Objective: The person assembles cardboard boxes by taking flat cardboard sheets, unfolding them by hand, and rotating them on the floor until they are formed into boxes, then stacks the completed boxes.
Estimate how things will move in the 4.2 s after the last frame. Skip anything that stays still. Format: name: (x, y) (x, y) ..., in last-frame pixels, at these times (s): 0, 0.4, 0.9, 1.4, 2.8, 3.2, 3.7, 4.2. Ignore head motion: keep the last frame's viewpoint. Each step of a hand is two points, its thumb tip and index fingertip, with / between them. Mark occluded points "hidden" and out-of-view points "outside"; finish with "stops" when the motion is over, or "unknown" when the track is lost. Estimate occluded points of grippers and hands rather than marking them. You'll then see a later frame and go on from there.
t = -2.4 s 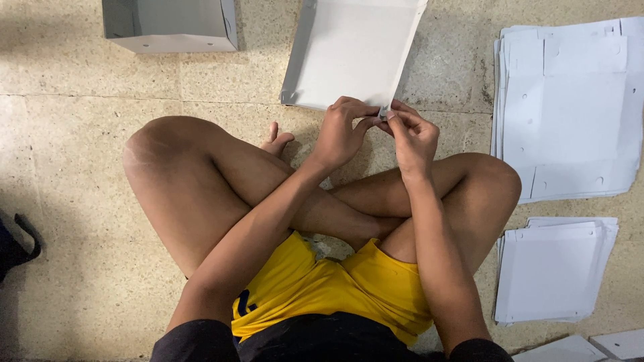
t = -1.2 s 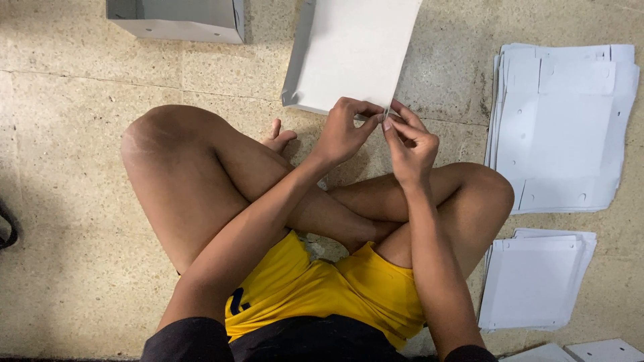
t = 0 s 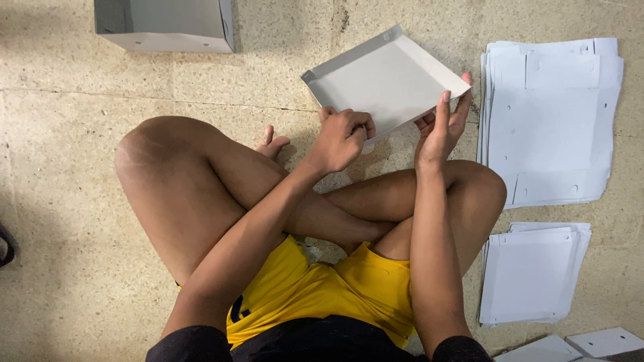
shallow white cardboard box lid: (386, 83) (379, 72) (360, 65) (378, 66) (350, 61) (342, 57) (329, 57) (328, 60)
left hand: (359, 135)/(370, 142) (339, 114)/(353, 117) (326, 107)/(302, 82) (342, 87)/(314, 78) (384, 122)/(393, 115) (379, 118)/(386, 116) (376, 117)/(383, 112) (375, 114)/(384, 113)
right hand: (451, 94)/(469, 78) (462, 97)/(459, 82) (440, 97)/(438, 77) (437, 97)/(449, 85) (382, 121)/(406, 107) (374, 123)/(399, 95) (382, 122)/(388, 115) (386, 123)/(386, 119)

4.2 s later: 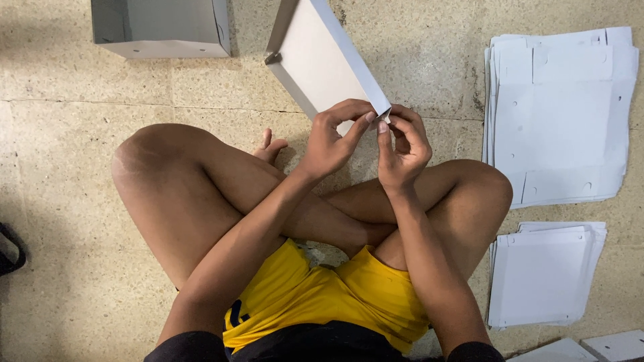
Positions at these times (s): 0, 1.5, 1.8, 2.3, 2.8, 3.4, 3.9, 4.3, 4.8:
shallow white cardboard box lid: (322, 60) (329, 63) (385, 64) (395, 66) (353, 63) (342, 65) (336, 62) (334, 60) (341, 58)
left hand: (370, 115)/(380, 113) (373, 124)/(379, 121) (372, 143)/(386, 150) (332, 135)/(350, 129) (347, 133)/(361, 121) (365, 135)/(369, 119) (371, 129)/(367, 129) (367, 126)/(362, 129) (372, 135)/(370, 132)
right hand: (383, 123)/(383, 119) (382, 124)/(380, 111) (421, 115)/(414, 99) (450, 95)/(483, 76) (391, 107)/(420, 86) (393, 110)/(384, 112) (390, 118)/(380, 113) (386, 116)/(376, 107) (382, 117)/(378, 105)

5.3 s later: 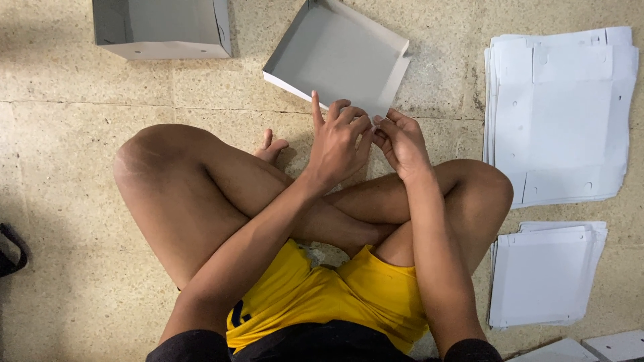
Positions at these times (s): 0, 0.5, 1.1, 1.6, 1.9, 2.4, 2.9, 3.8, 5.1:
shallow white cardboard box lid: (338, 58) (346, 49) (338, 51) (337, 51) (336, 49) (331, 49) (328, 51) (390, 61) (398, 79)
left hand: (371, 131)/(368, 132) (365, 117)/(364, 111) (365, 118)/(363, 98) (362, 119)/(367, 114) (356, 118)/(366, 113) (358, 119)/(367, 111) (355, 119)/(362, 98) (368, 113)/(372, 115) (365, 125)/(347, 123)
right hand: (380, 119)/(377, 116) (381, 115)/(379, 96) (379, 116)/(372, 115) (374, 117)/(373, 116) (373, 117)/(374, 117) (365, 124)/(367, 117) (361, 126)/(366, 113) (402, 104)/(432, 79) (444, 104)/(463, 89)

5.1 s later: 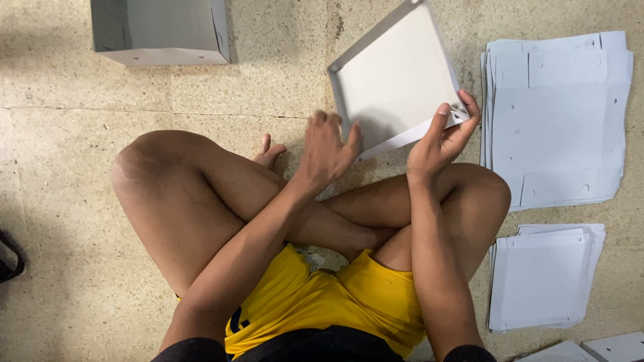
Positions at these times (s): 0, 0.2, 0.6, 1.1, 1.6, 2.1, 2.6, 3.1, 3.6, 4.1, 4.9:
shallow white cardboard box lid: (395, 82) (366, 90) (312, 87) (304, 94) (304, 91) (305, 96) (306, 94) (299, 96) (301, 92) (317, 73) (341, 64)
left hand: (363, 128)/(346, 126) (375, 123)/(379, 108) (381, 131)/(386, 123) (371, 121)/(376, 116) (368, 119)/(374, 115) (370, 121)/(375, 116) (368, 117)/(375, 117) (367, 118)/(369, 116) (368, 116)/(371, 116) (374, 128)/(376, 121) (357, 134)/(361, 131)
right hand: (442, 107)/(461, 92) (412, 116)/(428, 97) (360, 133)/(385, 96) (367, 130)/(391, 100) (371, 127)/(377, 118) (381, 121)/(379, 116) (380, 123)/(380, 119) (371, 127)/(372, 122) (366, 127)/(386, 103) (368, 125)/(396, 107) (365, 131)/(364, 122)

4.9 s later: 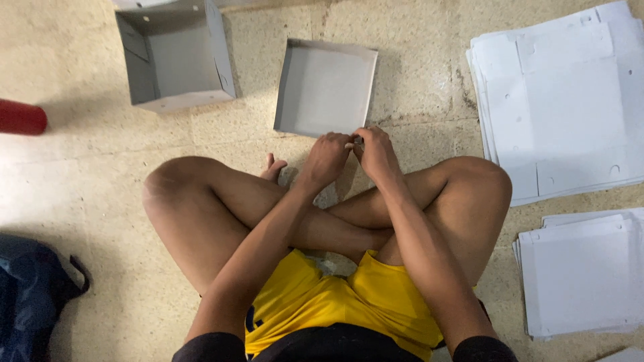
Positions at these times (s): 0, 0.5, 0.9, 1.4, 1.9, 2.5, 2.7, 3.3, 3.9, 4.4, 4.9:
shallow white cardboard box lid: (325, 90) (321, 89) (320, 91) (319, 88) (322, 89) (314, 74) (306, 73) (302, 86) (314, 97) stops
left hand: (347, 148)/(352, 146) (284, 148)/(281, 129) (285, 133)/(289, 130) (286, 132)/(290, 128) (293, 134)/(288, 124) (308, 132)/(313, 110) (306, 128)/(295, 124) (285, 135)/(270, 110) (288, 137)/(276, 110) (289, 136)/(279, 118) (281, 136)/(276, 115)
right hand: (356, 145)/(354, 137) (364, 144)/(363, 140) (368, 136)/(366, 133) (361, 138)/(363, 135) (356, 136)/(371, 127) (351, 149)/(347, 138) (359, 142)/(357, 130) (361, 123)/(375, 109) (361, 139)/(365, 139) stops

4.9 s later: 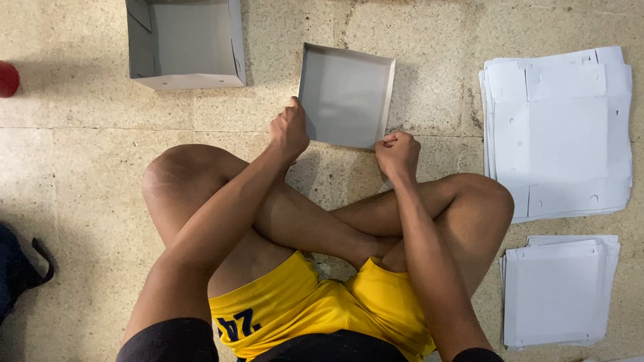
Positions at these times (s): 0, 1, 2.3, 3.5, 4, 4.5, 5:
shallow white cardboard box lid: (345, 97) (352, 84) (352, 77) (363, 139) (363, 139) (363, 139) (378, 114)
left hand: (296, 132)/(293, 110) (302, 121)/(304, 114) (320, 123)/(301, 100) (335, 316)/(335, 286) (341, 276)/(340, 245) (352, 229)/(336, 210) (333, 150)/(328, 141)
right hand: (382, 145)/(384, 145) (384, 140)/(387, 126) (380, 140)/(394, 120) (513, 254)/(525, 239) (423, 247)/(449, 224) (402, 194)/(417, 175) (398, 169)/(420, 140)

